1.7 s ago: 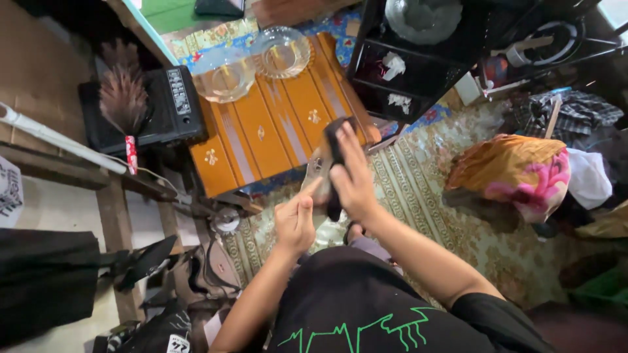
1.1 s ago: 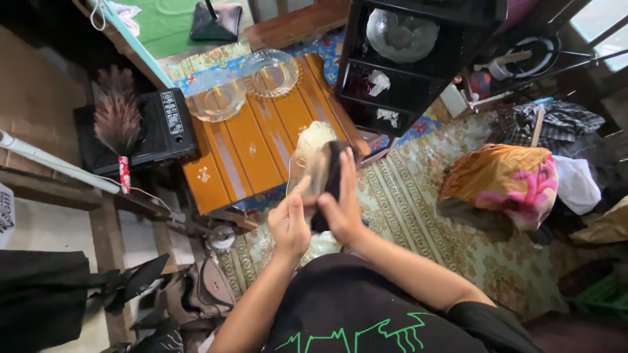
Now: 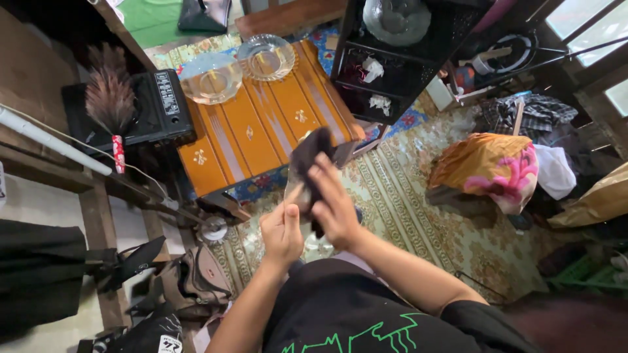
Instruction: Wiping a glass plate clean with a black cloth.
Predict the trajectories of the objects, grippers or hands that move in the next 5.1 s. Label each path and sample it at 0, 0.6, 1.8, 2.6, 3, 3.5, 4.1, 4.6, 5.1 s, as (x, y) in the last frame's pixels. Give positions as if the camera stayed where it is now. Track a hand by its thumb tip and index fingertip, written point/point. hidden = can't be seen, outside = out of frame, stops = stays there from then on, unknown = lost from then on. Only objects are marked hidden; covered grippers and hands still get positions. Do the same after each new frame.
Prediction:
clear scalloped glass plate: (304, 186) (321, 169) (311, 175) (327, 178) (316, 177) (296, 177) (315, 188) (337, 167) (332, 159)
black cloth: (311, 169) (321, 157) (361, 184) (330, 137) (303, 150) (297, 173) (309, 152) (317, 140) (311, 154)
left hand: (296, 203)/(303, 190) (311, 172)/(317, 168) (276, 191)/(262, 159) (300, 183)/(302, 162) (289, 188)/(293, 167) (267, 200)/(267, 174) (285, 195)/(285, 172) (306, 173)/(306, 157) (305, 172)/(305, 157)
right hand: (320, 194)/(320, 162) (326, 184)/(323, 157) (359, 180)/(355, 165) (313, 182)/(314, 139) (310, 195)/(296, 157) (310, 215)/(291, 181) (307, 193)/(301, 151) (313, 183)/(314, 139) (315, 196)/(311, 151)

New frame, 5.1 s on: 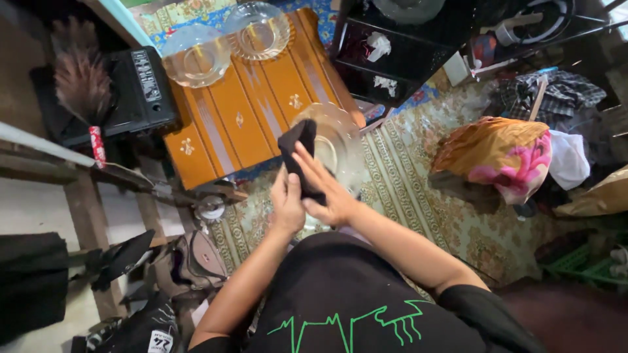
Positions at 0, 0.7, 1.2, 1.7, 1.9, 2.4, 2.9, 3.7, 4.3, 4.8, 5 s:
clear scalloped glass plate: (324, 160) (303, 204) (288, 225) (432, 285) (466, 301) (450, 277) (424, 227) (375, 200) (430, 264) (493, 327) (479, 330)
black cloth: (299, 157) (276, 200) (307, 250) (478, 273) (568, 288) (522, 317) (435, 221) (375, 206) (454, 277) (503, 303) (480, 307)
left hand: (293, 175)/(295, 156) (266, 210)/(274, 193) (244, 234)/(263, 214) (391, 302)/(396, 278) (429, 319)/(439, 299) (435, 297)/(436, 278) (412, 247)/(412, 243) (353, 220)/(360, 219) (390, 286)/(408, 261) outside/(469, 332) outside/(458, 326)
right hand: (303, 203)/(299, 154) (287, 244)/(272, 199) (329, 269)/(307, 257) (495, 282)/(485, 254) (558, 313)/(561, 274) outside/(508, 293) (436, 239)/(437, 213) (372, 233)/(371, 201) (453, 294)/(456, 270) (507, 320)/(497, 278) (490, 317)/(478, 269)

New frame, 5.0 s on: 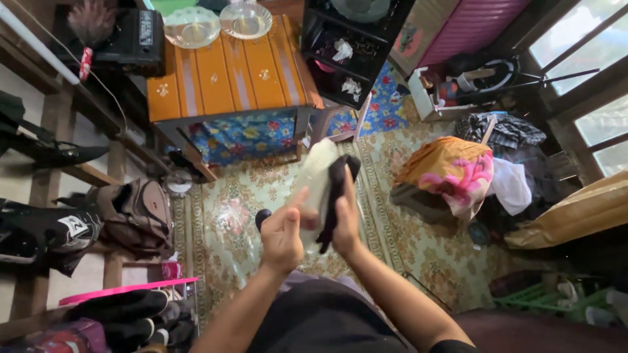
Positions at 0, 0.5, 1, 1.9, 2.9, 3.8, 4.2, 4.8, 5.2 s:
clear scalloped glass plate: (317, 191) (295, 173) (295, 126) (301, 192) (329, 201) (309, 148) (305, 144) (338, 202) (331, 191)
black cloth: (338, 196) (319, 164) (321, 131) (344, 195) (339, 187) (293, 121) (291, 150) (320, 195) (357, 203)
left hand: (293, 209)/(306, 194) (269, 190)/(288, 177) (277, 149)/(285, 136) (261, 196)/(262, 162) (295, 217)/(298, 181) (274, 147)/(284, 134) (276, 150)/(284, 137) (301, 201)/(313, 190) (287, 197)/(301, 171)
right hand: (339, 199)/(343, 167) (323, 165)/(322, 141) (333, 121)/(322, 106) (352, 197)/(348, 183) (327, 225)/(334, 183) (287, 159)/(287, 114) (289, 184)/(287, 143) (318, 223)/(317, 182) (360, 218)/(359, 181)

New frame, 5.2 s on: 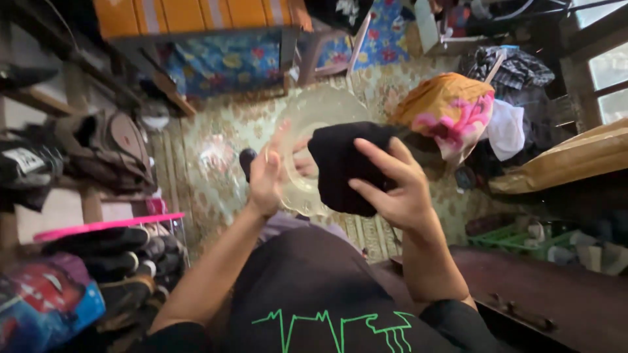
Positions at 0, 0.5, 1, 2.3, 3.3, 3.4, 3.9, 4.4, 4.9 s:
clear scalloped glass plate: (322, 150) (319, 132) (297, 96) (317, 100) (342, 147) (351, 151) (324, 101) (293, 55) (304, 79)
black cloth: (351, 167) (303, 142) (299, 117) (296, 84) (325, 151) (332, 125) (309, 107) (302, 78) (312, 90)
left hand: (270, 156)/(288, 125) (264, 142)/(289, 122) (255, 123)/(264, 95) (273, 105)/(283, 80) (309, 160)/(305, 128) (321, 157)/(320, 130) (300, 100)/(299, 76) (273, 57)/(273, 34) (282, 68)/(284, 48)
right hand: (353, 184)/(356, 141) (304, 167)/(320, 116) (290, 154)/(291, 114) (284, 122)/(294, 75) (313, 192)/(326, 145) (318, 165)/(331, 117) (300, 136)/(312, 97) (292, 105)/(306, 68) (297, 142)/(316, 77)

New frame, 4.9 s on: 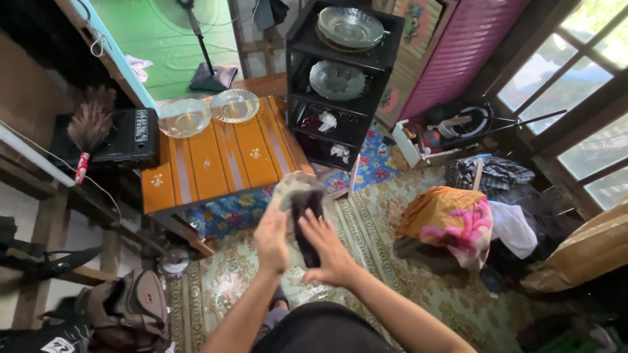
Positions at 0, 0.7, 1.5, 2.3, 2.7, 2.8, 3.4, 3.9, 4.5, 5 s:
clear scalloped glass plate: (299, 216) (346, 289) (340, 262) (296, 202) (302, 204) (310, 207) (347, 289) (325, 283) (303, 235) (273, 200)
black cloth: (307, 223) (396, 286) (358, 249) (289, 203) (300, 230) (316, 246) (355, 282) (334, 273) (302, 223) (283, 213)
left hand: (281, 213)/(281, 195) (316, 303)/(312, 266) (315, 288)/(336, 266) (284, 222)/(296, 200) (267, 217)/(291, 206) (263, 224)/(291, 211) (325, 298)/(343, 286) (318, 299)/(326, 287) (286, 241)/(297, 252) (288, 215)/(283, 201)
right hand: (302, 268)/(308, 213) (400, 303)/(403, 270) (350, 281)/(355, 247) (296, 218)/(293, 194) (308, 247)/(310, 220) (319, 265)/(319, 242) (353, 297)/(356, 261) (335, 286)/(336, 258) (303, 238)/(300, 214) (305, 201)/(287, 206)

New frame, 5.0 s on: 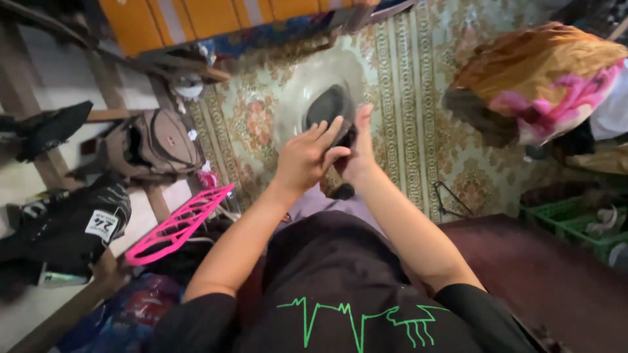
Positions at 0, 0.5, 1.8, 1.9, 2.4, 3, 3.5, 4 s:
clear scalloped glass plate: (319, 103) (337, 121) (406, 284) (408, 297) (399, 281) (370, 239) (328, 172) (309, 111)
black cloth: (330, 118) (381, 143) (397, 253) (414, 252) (398, 270) (388, 198) (342, 123) (323, 44)
left hand: (343, 148)/(337, 116) (291, 131)/(265, 87) (368, 297)/(369, 241) (367, 314)/(369, 252) (353, 296)/(354, 243) (311, 278)/(320, 196) (270, 187)/(278, 131) (256, 109)/(261, 65)
right hand: (366, 107)/(336, 104) (382, 141)/(379, 128) (371, 279)/(382, 255) (386, 276)/(396, 254) (367, 311)/(370, 268) (344, 255)/(358, 201) (311, 176)/(318, 126) (287, 104)/(299, 38)

